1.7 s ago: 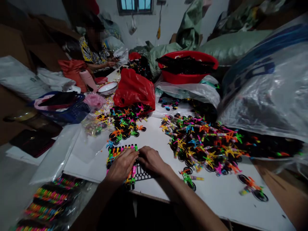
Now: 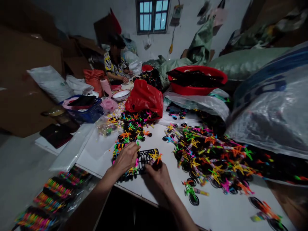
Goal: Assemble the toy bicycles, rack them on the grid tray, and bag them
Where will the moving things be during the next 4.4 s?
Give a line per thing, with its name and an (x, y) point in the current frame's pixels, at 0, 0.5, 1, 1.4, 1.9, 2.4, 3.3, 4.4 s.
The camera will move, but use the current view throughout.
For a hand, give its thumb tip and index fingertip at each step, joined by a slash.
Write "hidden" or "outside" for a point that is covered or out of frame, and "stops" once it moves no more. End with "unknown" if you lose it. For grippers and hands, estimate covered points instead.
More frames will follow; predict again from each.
yellow and orange toy bicycle: (155, 158) (143, 165) (138, 167) (139, 169) (139, 169) (139, 169) (139, 169) hidden
blue and pink toy bicycle: (169, 138) (169, 138) (169, 138) (169, 138) (169, 138) (163, 141) (149, 146) (142, 150)
left hand: (135, 150)/(142, 148) (140, 171)/(144, 167) (138, 168)/(141, 163) (136, 153)/(141, 153) (140, 154)/(143, 156) (136, 159)/(143, 159) (142, 151)/(141, 147) (137, 152)/(144, 151)
right hand: (146, 165)/(147, 165) (143, 171)/(141, 173) (143, 173)/(141, 174) (142, 158)/(139, 158) (147, 155)/(143, 152) unknown

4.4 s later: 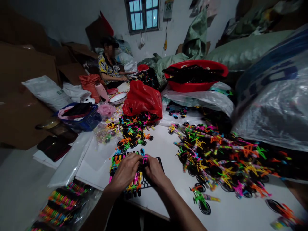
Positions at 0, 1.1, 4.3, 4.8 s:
black plastic grid tray: (138, 173) (141, 171) hidden (133, 178)
left hand: (138, 160)/(145, 158) (142, 163)/(147, 165) unknown

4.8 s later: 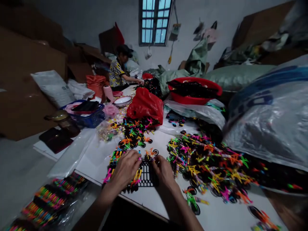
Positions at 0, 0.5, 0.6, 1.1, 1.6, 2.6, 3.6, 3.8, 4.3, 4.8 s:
orange toy bicycle: (152, 155) (150, 157) (145, 158) (142, 155) (141, 155) (141, 155) (141, 155) hidden hidden hidden
pink and yellow toy bicycle: hidden hidden hidden hidden (179, 165) (142, 178) (143, 175) (143, 175) (143, 175) hidden
left hand: (139, 160)/(141, 159) (139, 159)/(144, 160) (139, 159)/(144, 159) (144, 159)/(146, 161) (144, 160)/(144, 161) (143, 179)/(145, 176) (144, 174)/(146, 169) (145, 160)/(146, 160) (142, 159)/(147, 162) (161, 147)/(159, 146)

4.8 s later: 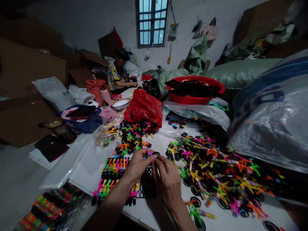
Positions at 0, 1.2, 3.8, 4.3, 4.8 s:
black plastic grid tray: (129, 182) (125, 181) hidden hidden (118, 191)
blue and pink toy bicycle: (152, 155) (143, 169) hidden hidden hidden
left hand: (157, 155)/(156, 153) (141, 169)/(145, 164) unknown
right hand: (155, 165)/(153, 160) (144, 174)/(141, 171) unknown

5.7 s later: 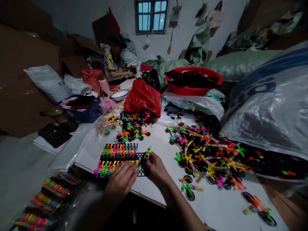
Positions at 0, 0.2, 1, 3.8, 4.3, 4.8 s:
left hand: (135, 168)/(138, 165) (135, 150)/(138, 148) (139, 150)/(141, 153) unknown

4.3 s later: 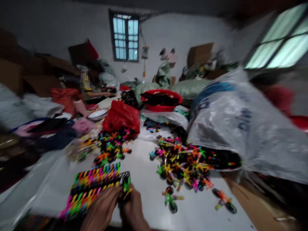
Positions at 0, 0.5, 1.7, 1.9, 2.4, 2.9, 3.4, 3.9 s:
green and yellow toy bicycle: (127, 186) (121, 190) (118, 187) (119, 192) stops
light blue and green toy bicycle: (154, 155) (154, 155) (154, 155) (151, 155) (140, 159) (128, 172) (122, 170) (123, 167)
left hand: (116, 197)/(122, 190) (120, 199)/(122, 190) (117, 197)/(122, 193) (117, 205)/(122, 201) (120, 175)/(122, 178) (121, 177)/(126, 174) (122, 176)/(126, 177) (121, 177)/(126, 178)
right hand: (120, 194)/(118, 196) (121, 202)/(119, 198) (122, 198)/(120, 200) (151, 166)/(149, 166) (147, 164)/(147, 165) (125, 182)/(123, 181) (126, 182)/(122, 180) (139, 157)/(139, 157)

